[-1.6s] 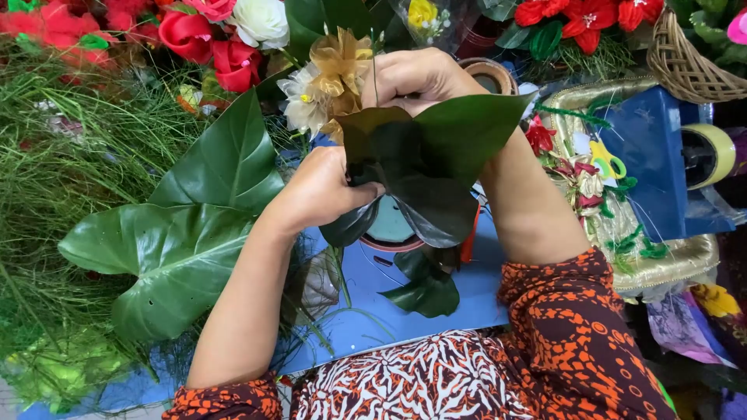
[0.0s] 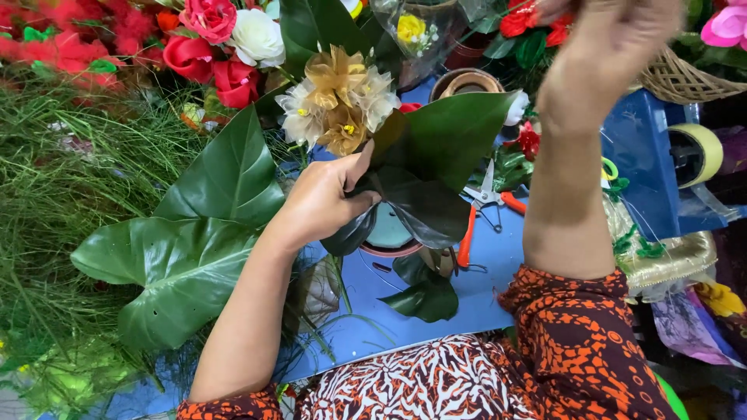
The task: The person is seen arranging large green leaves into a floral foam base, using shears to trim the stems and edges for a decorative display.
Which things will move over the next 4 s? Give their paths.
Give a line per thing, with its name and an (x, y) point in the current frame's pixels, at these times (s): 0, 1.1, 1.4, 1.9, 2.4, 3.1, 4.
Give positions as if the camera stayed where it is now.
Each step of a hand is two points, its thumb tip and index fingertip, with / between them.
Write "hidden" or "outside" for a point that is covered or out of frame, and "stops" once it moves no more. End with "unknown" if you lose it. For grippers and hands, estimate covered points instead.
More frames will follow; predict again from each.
dark brownish-green pointed leaf: (397, 192) (374, 157) (375, 160) (376, 161) (380, 164) (382, 171) (389, 182)
left hand: (373, 198)/(379, 152) (367, 178)/(356, 127) (362, 173)/(361, 140) (364, 170)/(373, 154) (369, 174)/(376, 155) (368, 179)/(363, 131) (367, 176)/(355, 171)

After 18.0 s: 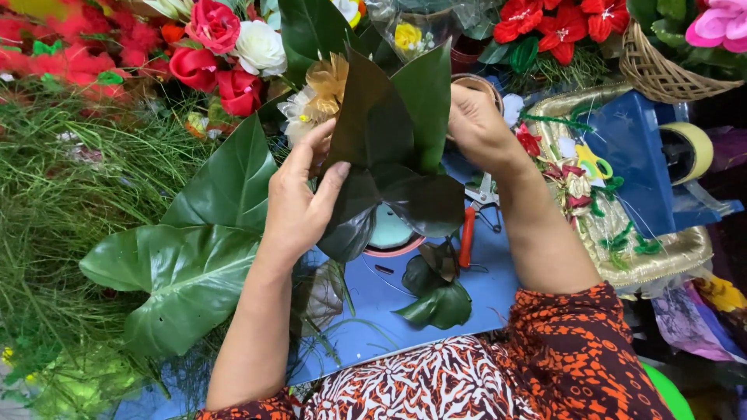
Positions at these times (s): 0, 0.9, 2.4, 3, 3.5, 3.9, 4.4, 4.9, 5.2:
large heart-shaped leaf with purple stem: (181, 282) (181, 282) (207, 259) (149, 273) (201, 273) (201, 262) (181, 257) (171, 262) (177, 287)
orange-handled shears: (479, 210) (479, 210) (479, 210) (479, 210) (479, 210) (479, 210) (486, 220) (504, 213) (518, 236)
dark brownish-green pointed leaf: (373, 157) (370, 173) (367, 183) stops
left hand: (344, 166)/(328, 121) (333, 163)/(341, 156) (187, 293)/(190, 257) (108, 319)/(66, 296) (185, 314)/(126, 302) (189, 294)/(94, 301) (217, 280)/(150, 277) (242, 280)/(170, 279) (269, 295)/(195, 290)
right hand: (440, 95)/(415, 109) (437, 143)/(434, 146) (511, 140)/(495, 138) (520, 140)/(502, 134) (497, 162)/(486, 160) (461, 236)/(500, 185) (474, 245)/(502, 202) (506, 233)/(520, 199) (515, 240)/(524, 204)

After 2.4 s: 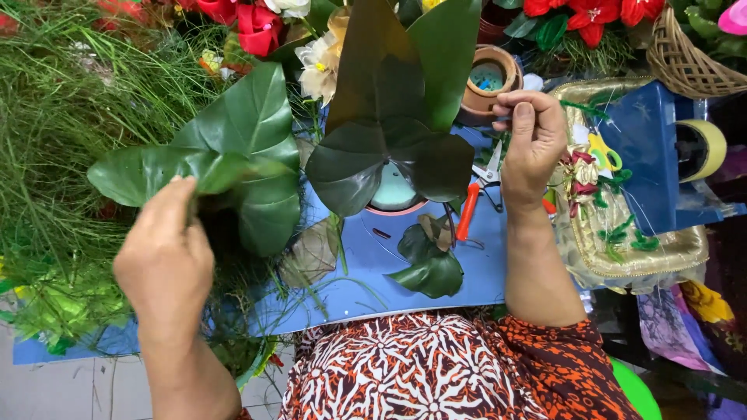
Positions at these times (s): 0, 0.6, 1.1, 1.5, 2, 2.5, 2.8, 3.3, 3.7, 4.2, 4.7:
large heart-shaped leaf with purple stem: (204, 187) (145, 175) (197, 187) (199, 175) (180, 164) (169, 165) (172, 188) (216, 219) (230, 228) (251, 231) (264, 225)
orange-handled shears: (482, 189) (482, 189) (482, 189) (482, 189) (488, 188) (507, 184) (518, 199) (435, 223) (411, 209) (408, 207) (415, 206)
left hand: (182, 216)/(187, 179) (100, 207)/(60, 176) (177, 221)/(119, 198) (184, 197)/(88, 191) (213, 192)/(146, 175) (238, 196)/(166, 179) (263, 214)/(190, 192) (329, 238)/(271, 216) (343, 249)/(322, 236) (355, 254)/(346, 251) (361, 253)/(351, 250)
right hand: (525, 102)/(509, 99) (534, 101)/(517, 95) (508, 121)/(497, 120) (460, 207)/(506, 161) (472, 220)/(505, 180) (505, 211)/(524, 178) (513, 214)/(528, 178) (442, 244)/(438, 191) (402, 227)/(409, 181) (406, 221)/(409, 182) (411, 220)/(414, 184)

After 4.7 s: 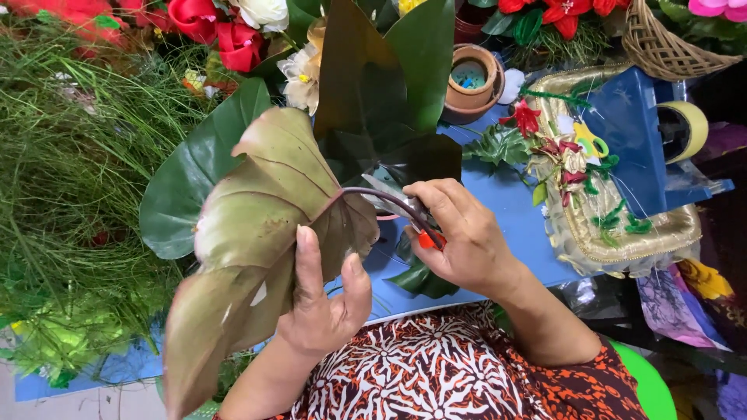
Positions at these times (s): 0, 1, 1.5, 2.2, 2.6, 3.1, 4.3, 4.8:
large heart-shaped leaf with purple stem: (263, 243) (259, 253) (233, 261) (270, 201) (289, 194) (308, 118) (364, 178) (369, 188)
orange-handled shears: (411, 212) (413, 221) (446, 236) (441, 260) (477, 151) (481, 156) (441, 218) (442, 222)
left hand: (361, 263)/(350, 261) (356, 265)/(350, 260) (343, 278)/(341, 273) (393, 305)/(323, 228) (304, 198)/(233, 121) (282, 141)/(271, 120) (355, 196)/(357, 181) (360, 199)/(366, 189)
right hand: (408, 225)/(408, 190) (412, 227)/(409, 205) (430, 243)/(435, 209) (409, 268)/(405, 232) (429, 197)/(430, 169) (460, 191)/(440, 156) (425, 233)/(424, 207) (426, 240)/(423, 215)

